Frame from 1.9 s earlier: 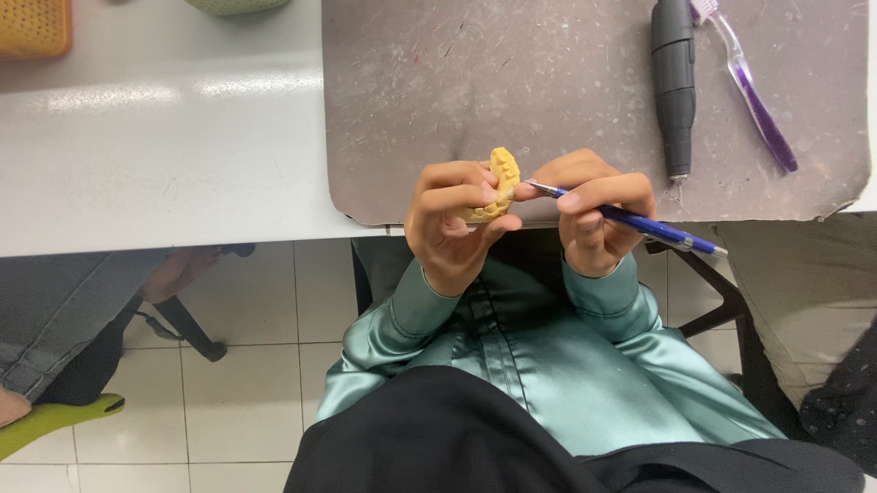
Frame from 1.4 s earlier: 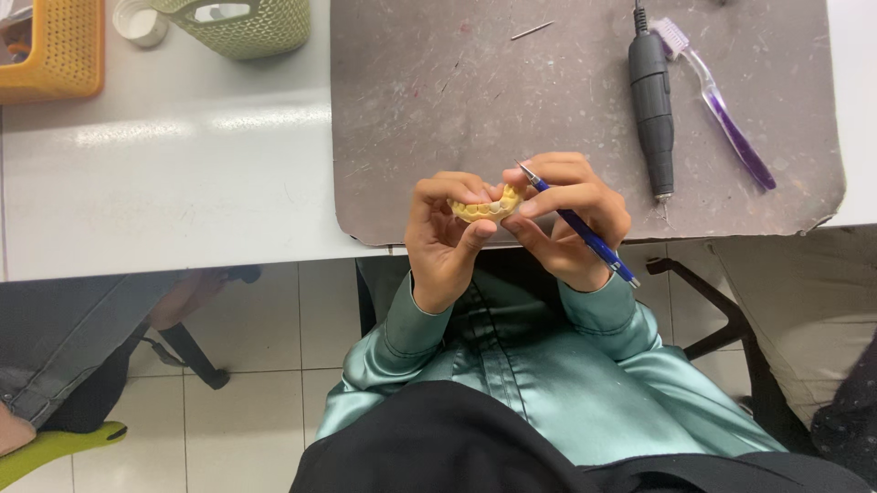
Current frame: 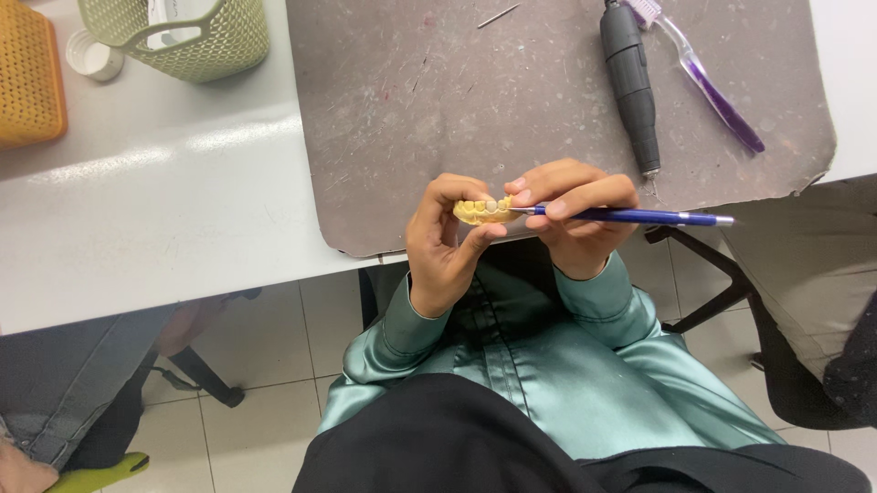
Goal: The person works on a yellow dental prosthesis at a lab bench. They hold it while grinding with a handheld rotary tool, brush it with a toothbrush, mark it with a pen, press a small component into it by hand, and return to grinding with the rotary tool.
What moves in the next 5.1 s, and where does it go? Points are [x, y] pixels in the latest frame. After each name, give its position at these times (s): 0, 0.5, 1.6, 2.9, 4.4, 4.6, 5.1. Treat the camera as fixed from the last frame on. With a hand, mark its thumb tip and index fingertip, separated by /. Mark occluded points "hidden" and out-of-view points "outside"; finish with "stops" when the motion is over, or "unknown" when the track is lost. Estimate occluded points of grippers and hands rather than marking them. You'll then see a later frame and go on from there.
yellow dental arch model: [485, 212] [480, 207] [469, 224] [464, 230] [468, 220] [452, 221] [452, 225]
blue mechanical pencil: [622, 215] [590, 245] [496, 127] [496, 127] [496, 127] [496, 127] [485, 139]
purple toothbrush: [696, 71] [696, 71] [696, 71] [565, 254] [719, 85] [704, 99] [704, 99]
small whitish dental crown: [491, 207] hidden [483, 217] hidden [470, 213] [465, 217] [465, 220]
left hand: [503, 228]/[481, 196] [504, 222]/[481, 194] [491, 240]/[474, 210] [486, 273]/[495, 234] [486, 238]/[468, 211] [481, 237]/[455, 211] [479, 239]/[454, 211]
right hand: [530, 217]/[560, 202] [570, 238]/[530, 203] [552, 165]/[566, 136] [571, 256]/[565, 237] [734, 106]/[726, 79] [662, 123]/[678, 111] [521, 165]/[513, 129]

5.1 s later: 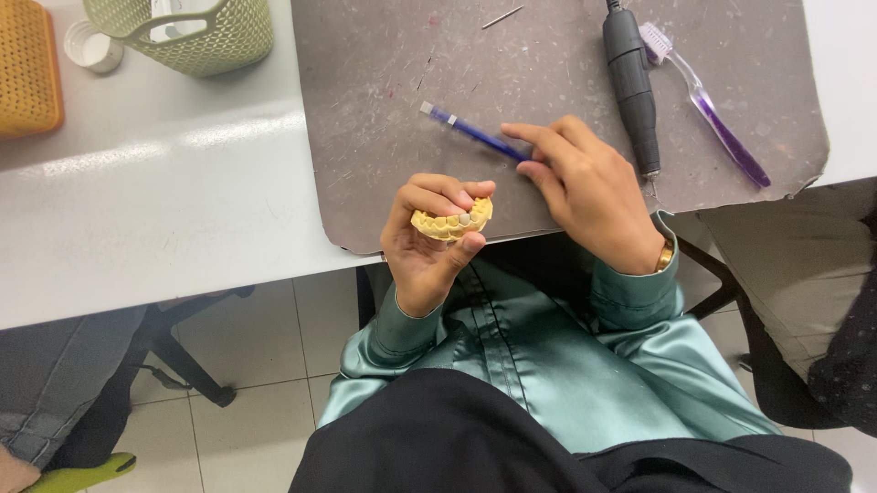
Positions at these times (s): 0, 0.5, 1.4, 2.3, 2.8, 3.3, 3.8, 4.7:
yellow dental arch model: [452, 223] [473, 265] [476, 290] [477, 289] [477, 290] [477, 291] [484, 304] [484, 305]
blue mechanical pencil: [486, 138] [648, 272] [661, 299] [666, 307] [666, 306] [668, 304] [655, 338] [656, 340]
small whitish dental crown: [465, 219] [495, 263] [510, 289] [511, 287] [511, 289] [505, 294] [503, 303] [500, 301]
left hand: [479, 238]/[454, 210] [501, 284]/[484, 252] [520, 311]/[496, 275] [521, 308]/[498, 273] [521, 309]/[498, 277] [511, 312]/[492, 280] [520, 330]/[492, 292] [519, 329]/[490, 292]
right hand: [520, 165]/[513, 129] [577, 282]/[587, 251] [580, 298]/[616, 274] [577, 305]/[617, 280] [577, 304]/[617, 278] [586, 312]/[626, 287] [573, 332]/[615, 314] [569, 331]/[611, 314]

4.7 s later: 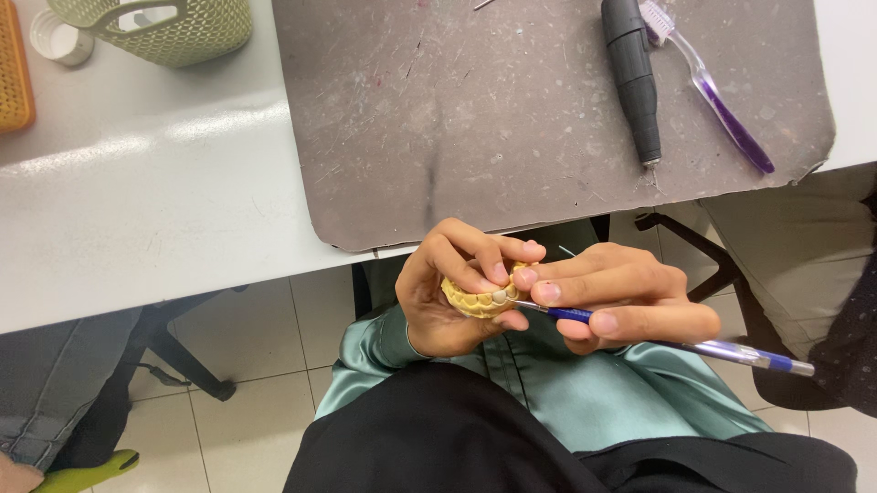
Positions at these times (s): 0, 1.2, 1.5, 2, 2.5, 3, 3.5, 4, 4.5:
right hand: [570, 326]/[613, 308] [568, 321]/[615, 301] [568, 326]/[612, 308] [566, 323]/[613, 306] [565, 328]/[610, 311] [563, 329]/[606, 312] [551, 322]/[597, 307] [562, 323]/[604, 306] [559, 323]/[602, 307]

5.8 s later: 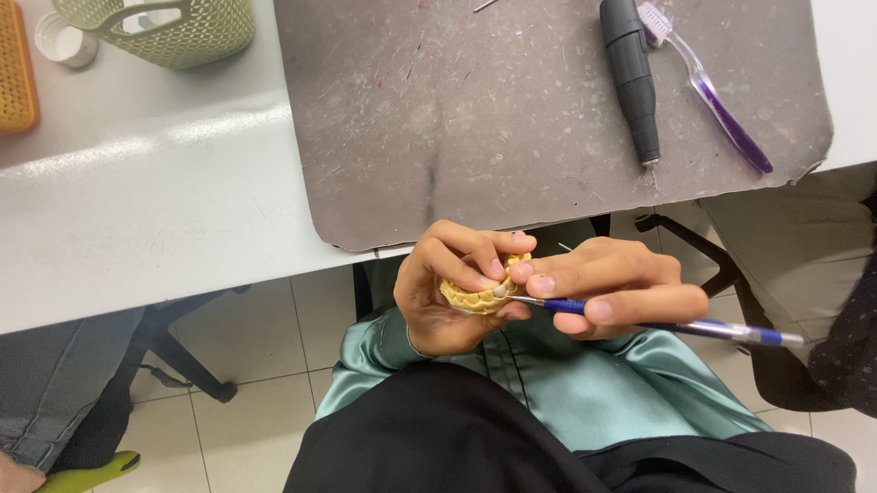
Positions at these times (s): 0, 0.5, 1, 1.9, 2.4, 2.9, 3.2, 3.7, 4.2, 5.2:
yellow dental arch model: [480, 297] [474, 194] [481, 178] [476, 177] [476, 195] [465, 199] stops
blue mechanical pencil: [655, 320] [561, 97] [571, 63] stops
black rotary tool: [630, 78] [630, 78] [630, 71] [629, 118] [627, 160] [634, 182] [628, 227] [630, 223] [628, 234] [625, 236]
small whitish dental crown: [500, 292] [487, 192] hidden hidden hidden [491, 175] [492, 182] [493, 194] stops
left hand: [524, 309]/[484, 280] [493, 210]/[463, 192] [488, 191]/[475, 175] [460, 197]/[459, 179] [471, 186]/[466, 176] [487, 178]/[489, 165] [488, 185]/[486, 170] [502, 207]/[482, 182] stops
right hand: [575, 321]/[611, 294] [542, 167]/[558, 124] [602, 113]/[655, 45] [623, 131]/[576, 151] [542, 174]/[546, 145] [554, 186]/[562, 151] [544, 218]/[563, 184] [547, 217]/[565, 180] [538, 218]/[564, 189] [535, 223]/[560, 192]

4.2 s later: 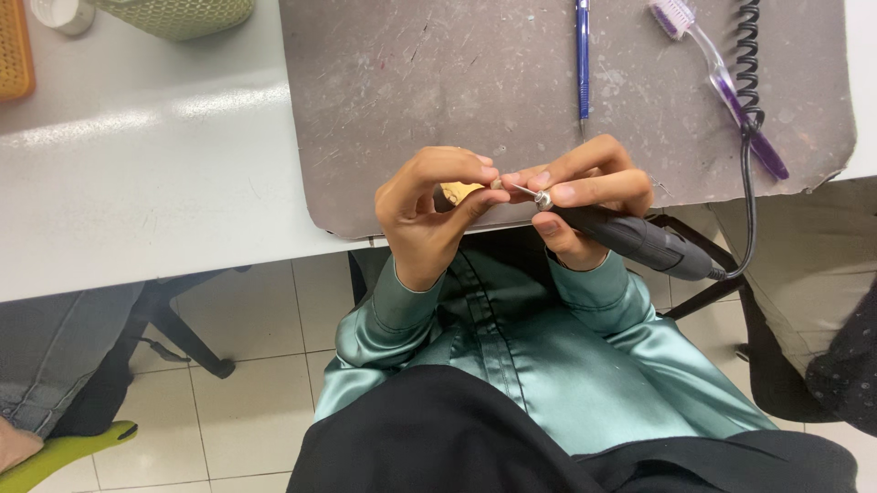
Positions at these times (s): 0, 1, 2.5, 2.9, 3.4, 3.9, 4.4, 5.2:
black rotary tool: [630, 237] [627, 238] [625, 243] [624, 245] [621, 247] [625, 249] [641, 323] [646, 324]
small whitish dental crown: [496, 183] [496, 185] [498, 184] [498, 186] [495, 187] [492, 200] [502, 268] [506, 270]
left hand: [501, 193]/[479, 170] [503, 194]/[483, 175] [502, 196]/[484, 179] [497, 195]/[484, 179] [495, 196]/[482, 183] [495, 204]/[480, 194] [512, 284]/[492, 260] [517, 286]/[495, 261]
right hand: [541, 213]/[568, 185] [537, 218]/[565, 188] [527, 215]/[558, 187] [522, 214]/[553, 191] [518, 215]/[545, 194] [530, 228]/[555, 204] [530, 294]/[558, 283] [531, 296]/[559, 285]

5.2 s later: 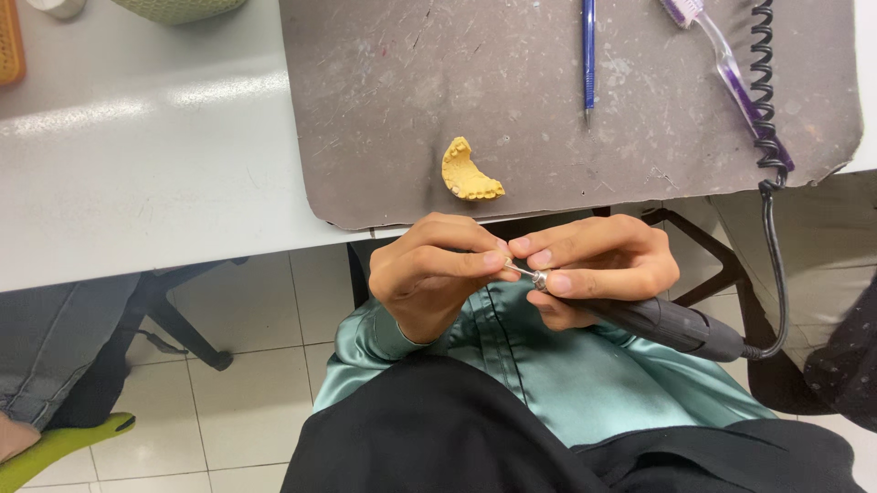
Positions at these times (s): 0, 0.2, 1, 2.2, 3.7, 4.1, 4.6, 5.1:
left hand: [519, 278]/[497, 253] [519, 280]/[497, 254] [521, 287]/[498, 262] [520, 284]/[498, 259] [521, 296]/[496, 272] [521, 287]/[499, 267] stops

